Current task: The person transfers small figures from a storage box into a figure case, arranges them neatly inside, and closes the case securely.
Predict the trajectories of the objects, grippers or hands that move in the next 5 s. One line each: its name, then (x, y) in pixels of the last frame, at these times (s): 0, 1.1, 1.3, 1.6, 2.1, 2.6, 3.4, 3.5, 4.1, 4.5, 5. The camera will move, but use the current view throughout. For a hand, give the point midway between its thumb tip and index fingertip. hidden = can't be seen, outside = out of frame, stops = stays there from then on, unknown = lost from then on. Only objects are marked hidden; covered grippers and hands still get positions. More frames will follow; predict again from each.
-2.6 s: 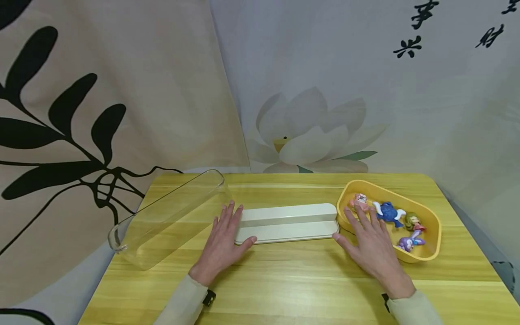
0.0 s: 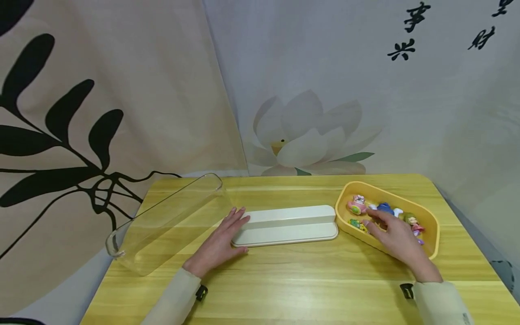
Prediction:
pink figure with green base: (360, 224) (360, 224) (357, 223) (358, 222) (362, 220) (361, 213) (308, 217) (300, 218) (265, 226) (251, 231) (246, 235)
right hand: (360, 215) (352, 217) (352, 218) (352, 222) (353, 220) (351, 210) (302, 214) (293, 214) (256, 225) (241, 228) (239, 232)

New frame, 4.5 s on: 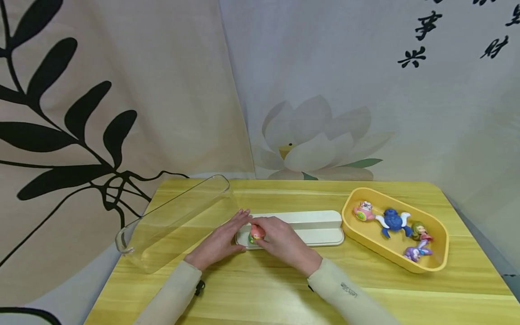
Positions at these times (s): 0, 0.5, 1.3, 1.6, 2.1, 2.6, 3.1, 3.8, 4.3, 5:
right hand: (247, 230) (244, 234) (246, 235) (245, 234) (257, 230) (295, 222) (338, 217) (387, 216) (394, 216) (385, 219)

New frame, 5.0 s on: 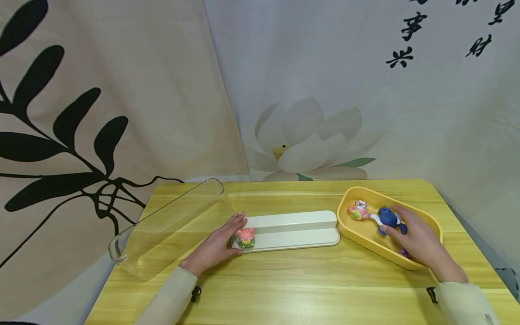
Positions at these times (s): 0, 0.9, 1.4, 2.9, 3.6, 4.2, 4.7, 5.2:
blue Stitch figure: (388, 218) (387, 221) (387, 221) (392, 216) (370, 215) (328, 226) (302, 230) (284, 233)
right hand: (380, 217) (381, 225) (376, 225) (385, 218) (366, 218) (323, 226) (296, 229) (278, 230)

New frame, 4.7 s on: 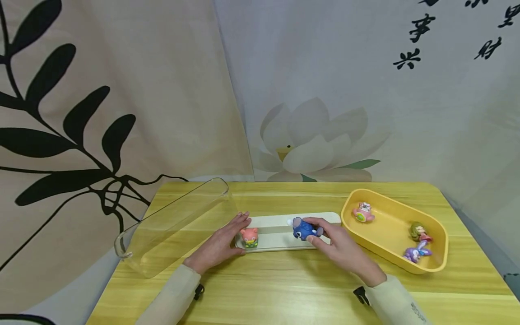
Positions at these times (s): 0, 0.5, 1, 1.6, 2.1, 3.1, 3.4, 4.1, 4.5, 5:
blue Stitch figure: (306, 230) (288, 233) (276, 234) stops
right hand: (300, 229) (282, 230) (272, 231) (270, 234) (271, 231) (274, 229) (281, 227) (319, 219) (346, 212) (363, 213)

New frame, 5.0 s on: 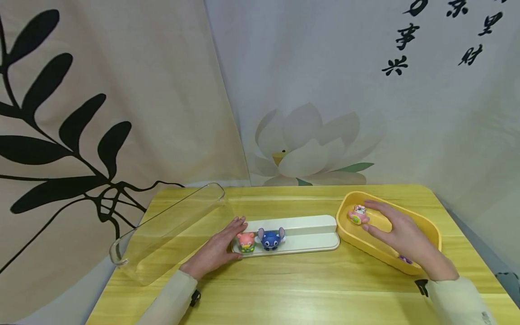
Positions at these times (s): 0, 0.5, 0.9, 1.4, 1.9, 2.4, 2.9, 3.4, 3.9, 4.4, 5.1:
right hand: (358, 215) (361, 211) (354, 210) (351, 217) (360, 221) (359, 214) (354, 216) (353, 222) (357, 213) (361, 209) (347, 216)

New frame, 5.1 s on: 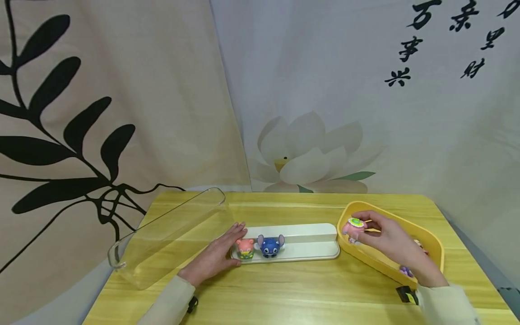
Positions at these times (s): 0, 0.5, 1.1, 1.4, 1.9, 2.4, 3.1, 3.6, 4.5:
pink figure with yellow-green flower hat: (353, 229) (338, 236) (321, 240) (313, 241) (301, 243) (297, 243) stops
right hand: (348, 225) (332, 235) (316, 239) (307, 239) (295, 242) (289, 244) (289, 244) (288, 245) (305, 236)

